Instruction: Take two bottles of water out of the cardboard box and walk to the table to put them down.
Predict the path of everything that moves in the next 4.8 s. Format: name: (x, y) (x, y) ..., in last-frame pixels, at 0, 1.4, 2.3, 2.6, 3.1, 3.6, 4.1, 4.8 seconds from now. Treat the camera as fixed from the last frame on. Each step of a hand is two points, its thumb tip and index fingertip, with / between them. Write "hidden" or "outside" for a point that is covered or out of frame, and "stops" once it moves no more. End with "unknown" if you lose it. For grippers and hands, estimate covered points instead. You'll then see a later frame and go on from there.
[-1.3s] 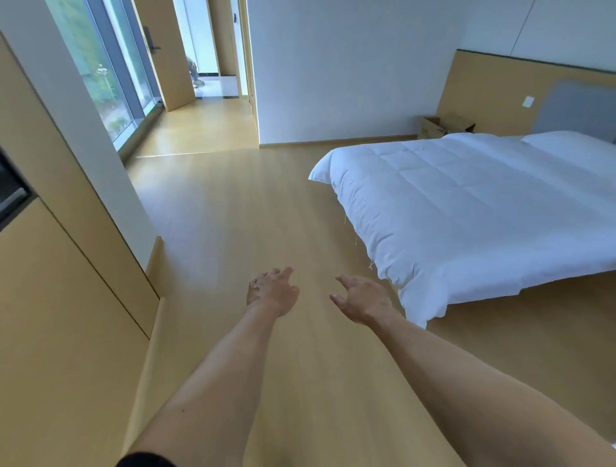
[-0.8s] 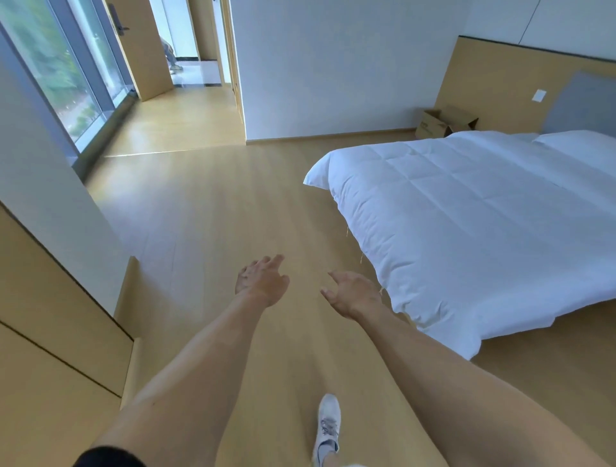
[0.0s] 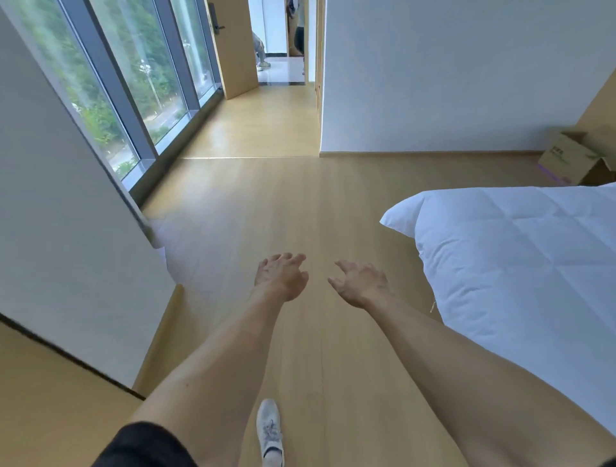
left hand: (305, 269)/(303, 254) (333, 117)/(334, 115) (406, 92)/(411, 92) (429, 89)/(434, 90) (464, 91)/(469, 92) (508, 84)/(512, 86) (539, 86)/(543, 88) (571, 86)/(575, 88)
right hand: (331, 276)/(338, 264) (348, 125)/(354, 127) (414, 98)/(421, 102) (438, 97)/(444, 102) (473, 96)/(479, 100) (513, 88)/(520, 92) (543, 89)/(550, 94) (578, 91)/(582, 96)

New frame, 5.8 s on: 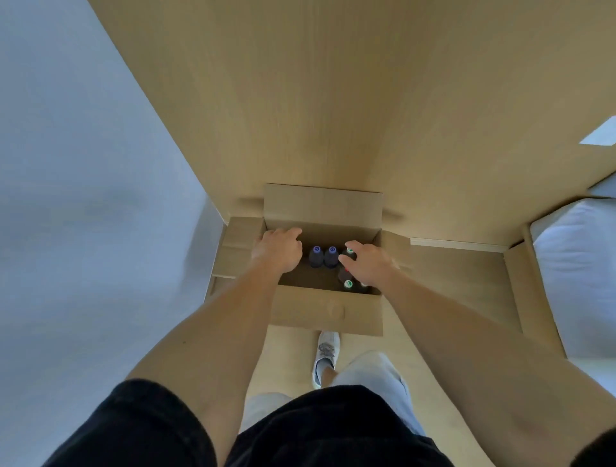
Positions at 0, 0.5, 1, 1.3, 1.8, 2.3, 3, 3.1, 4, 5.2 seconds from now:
green-label water bottle: (347, 284) (347, 284) (347, 284) (347, 284) (347, 284) (347, 284) (337, 280) (330, 278) (301, 277) (306, 225)
green-label water bottle: hidden hidden (355, 278) (355, 278) (355, 278) (356, 278) (356, 282) (354, 282) (315, 278) (326, 228)
left hand: (296, 238)/(298, 226) (310, 241)/(310, 236) (320, 261)/(321, 255) (333, 267)/(334, 260) (345, 273)/(344, 264) (339, 277)/(339, 269) (340, 285)/(343, 281) (332, 283)/(336, 277) (298, 283)/(304, 269) (313, 221)/(313, 221)
right hand: (341, 253)/(347, 243) (345, 252)/(350, 249) (351, 268)/(356, 263) (353, 270)/(358, 265) (355, 277)/(361, 276) (357, 282)/(362, 278) (358, 287)/(358, 283) (354, 289)/(355, 285) (314, 286)/(314, 277) (325, 226)/(325, 224)

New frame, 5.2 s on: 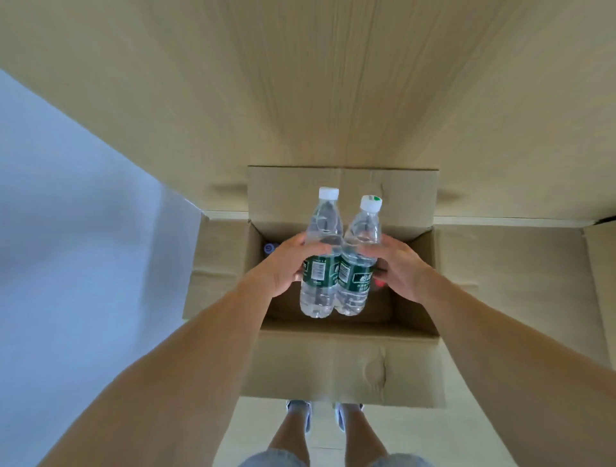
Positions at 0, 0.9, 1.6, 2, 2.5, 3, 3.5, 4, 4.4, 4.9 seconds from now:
green-label water bottle: (321, 258) outside hidden hidden hidden hidden hidden hidden hidden hidden
green-label water bottle: (358, 260) outside hidden hidden hidden hidden hidden hidden hidden hidden
right hand: (356, 254)/(353, 243) outside unknown

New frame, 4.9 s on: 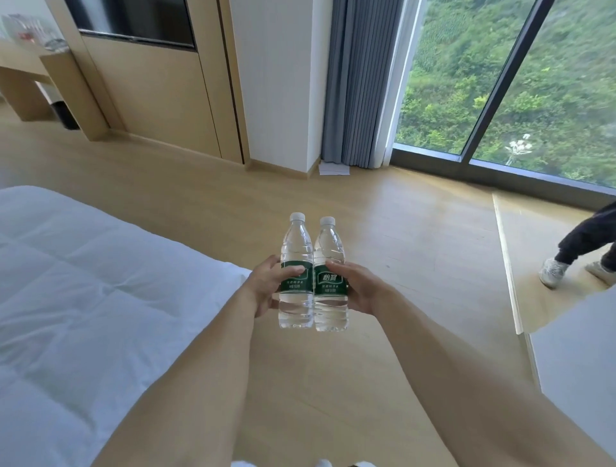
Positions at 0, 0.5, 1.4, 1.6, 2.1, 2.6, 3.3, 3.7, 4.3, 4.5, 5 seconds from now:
green-label water bottle: (296, 274) (298, 203) (255, 134) (243, 125) (200, 117) (150, 95) (90, 78) (62, 78) (21, 70) (8, 69) outside
green-label water bottle: (330, 277) (323, 206) (271, 133) (258, 126) (213, 119) (165, 97) (102, 77) (75, 78) (36, 70) (22, 68) outside
left hand: (304, 272)/(299, 262) (304, 199)/(300, 196) (260, 128)/(252, 130) (248, 120)/(241, 122) (203, 111)/(196, 115) (153, 92)/(147, 93) (91, 72)/(81, 73) (58, 69)/(56, 75) (18, 62)/(18, 68) (6, 62)/(5, 66) outside
right hand: (324, 267)/(318, 270) (317, 196)/(314, 205) (265, 126)/(265, 135) (253, 121)/(252, 129) (207, 114)/(206, 122) (159, 92)/(159, 99) (94, 70)/(96, 80) (67, 72)/(68, 81) (28, 64)/(30, 72) (15, 62)/(17, 69) outside

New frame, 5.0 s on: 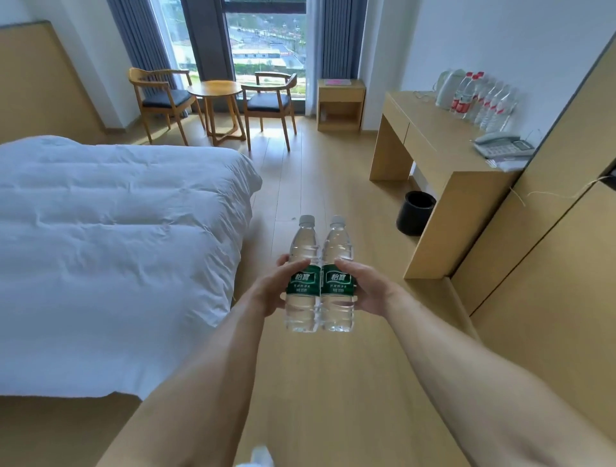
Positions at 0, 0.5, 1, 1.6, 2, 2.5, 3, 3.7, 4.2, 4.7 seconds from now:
green-label water bottle: (303, 277) (310, 189) (319, 156) (333, 122) (359, 111) (397, 98) (434, 98) (456, 98) (459, 100) (458, 91)
green-label water bottle: (338, 277) (332, 188) (337, 157) (347, 121) (370, 111) (406, 99) (442, 102) (463, 104) stops
left hand: (312, 262)/(306, 260) (315, 174)/(313, 178) (324, 141)/(322, 148) (338, 110)/(335, 115) (363, 102)/(362, 106) (401, 90)/(401, 95) (439, 92)/(440, 95) (453, 97)/(462, 93) (455, 102)/(463, 93) (462, 88)/(473, 79)
right hand: (331, 265)/(325, 272) (328, 176)/(324, 186) (334, 147)/(331, 157) (345, 112)/(343, 122) (368, 102)/(367, 111) (404, 93)/(405, 98) (441, 95)/(443, 103) (457, 102)/(469, 105) (457, 105)/(470, 104) (456, 104)/(472, 99)

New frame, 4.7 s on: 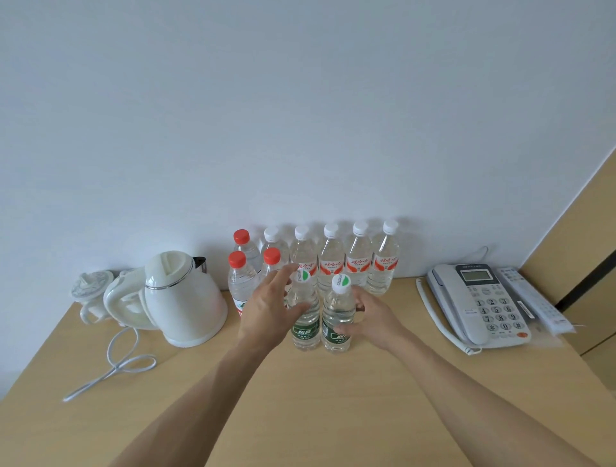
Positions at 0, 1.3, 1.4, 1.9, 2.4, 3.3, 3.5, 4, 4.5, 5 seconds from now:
green-label water bottle: (304, 313) (307, 289) stops
green-label water bottle: (338, 315) (338, 315) (338, 315) (338, 301) (333, 285) stops
left hand: (310, 302)/(298, 266) (304, 272)/(302, 249) (303, 271)/(302, 248) (308, 273)/(300, 248) (308, 274)/(299, 249) (306, 261)/(297, 251) (298, 254)/(291, 239) (275, 262)/(266, 248) (271, 264)/(261, 243) (248, 274)/(237, 260)
right hand: (334, 332)/(338, 293) (339, 317)/(344, 288) (337, 317)/(343, 287) (338, 302)/(347, 283) (334, 283)/(341, 264) (334, 276)/(343, 263) stops

